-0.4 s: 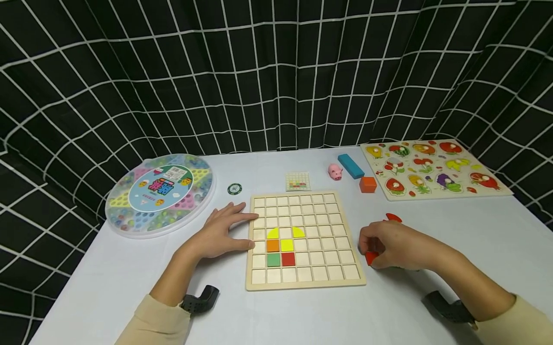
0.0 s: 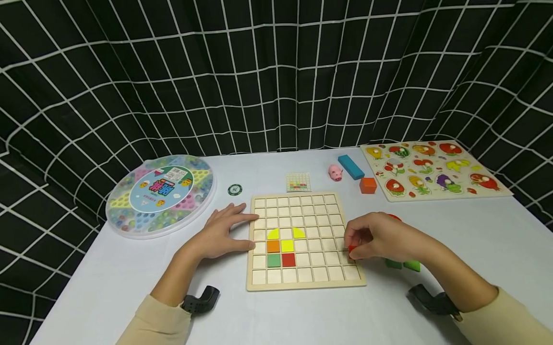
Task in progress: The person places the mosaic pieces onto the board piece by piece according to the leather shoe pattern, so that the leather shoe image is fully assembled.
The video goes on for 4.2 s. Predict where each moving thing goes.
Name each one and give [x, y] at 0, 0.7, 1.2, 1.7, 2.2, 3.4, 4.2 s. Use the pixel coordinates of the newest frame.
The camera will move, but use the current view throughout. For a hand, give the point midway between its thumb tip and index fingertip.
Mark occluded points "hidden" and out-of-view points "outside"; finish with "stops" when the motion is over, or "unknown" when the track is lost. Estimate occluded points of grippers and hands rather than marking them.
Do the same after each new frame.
red square tile: [352, 250] [307, 253] [303, 260] stops
light green square tile: [412, 265] [412, 265] [412, 265] [412, 265] [412, 265] [410, 261] [401, 244]
right hand: [354, 255] [311, 250] [305, 257] [310, 254] [346, 241] [413, 261] [403, 243]

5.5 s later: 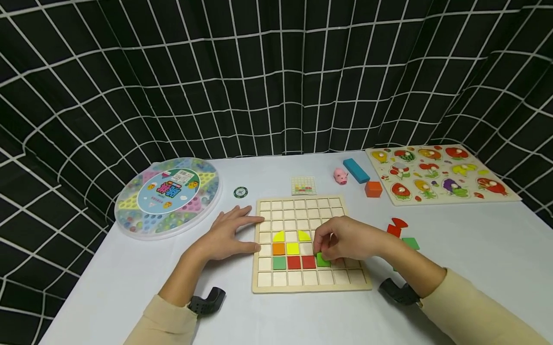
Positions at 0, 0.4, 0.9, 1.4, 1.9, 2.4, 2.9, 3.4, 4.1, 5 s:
green square tile: [400, 265] [400, 265] [400, 265] [400, 265] [400, 263] [394, 261] [368, 246] [342, 249] [338, 261] [338, 261]
right hand: [326, 257] [325, 259] [343, 250] [385, 254] [400, 265] [396, 262] [368, 244] [344, 248] [339, 259] [357, 248]

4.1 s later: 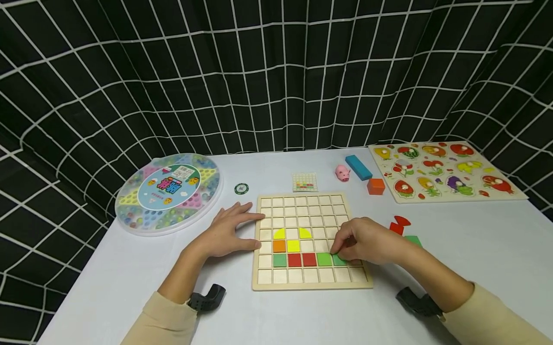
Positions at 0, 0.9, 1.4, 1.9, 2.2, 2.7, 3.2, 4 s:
green square tile: [413, 241] hidden hidden [414, 241] [414, 242] [394, 231] [351, 226] [308, 241]
right hand: [340, 257] [359, 247] [399, 237] [415, 243] [416, 245] [394, 230] [353, 225] [311, 237]

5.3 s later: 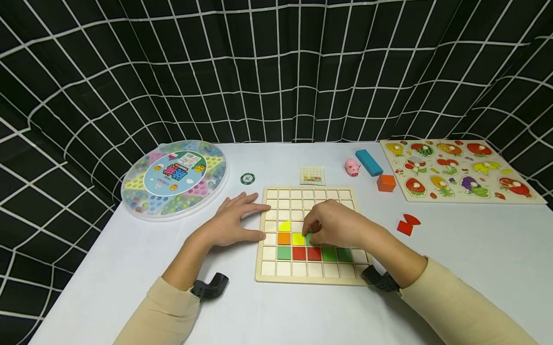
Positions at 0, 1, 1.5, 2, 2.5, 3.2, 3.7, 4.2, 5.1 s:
red square tile: [404, 228] hidden hidden [403, 227] [402, 227] [365, 229] [334, 232] [327, 241] [327, 241]
right hand: [312, 240] [344, 230] [387, 224] [405, 231] [402, 232] [367, 225] [336, 231] [330, 238] [355, 230]

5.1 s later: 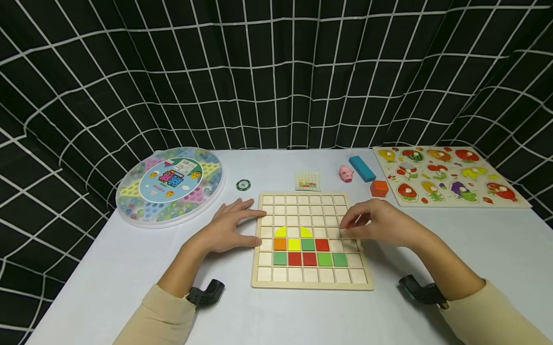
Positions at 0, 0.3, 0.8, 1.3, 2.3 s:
right hand: [349, 234] [369, 228] [399, 222] [406, 228] unknown

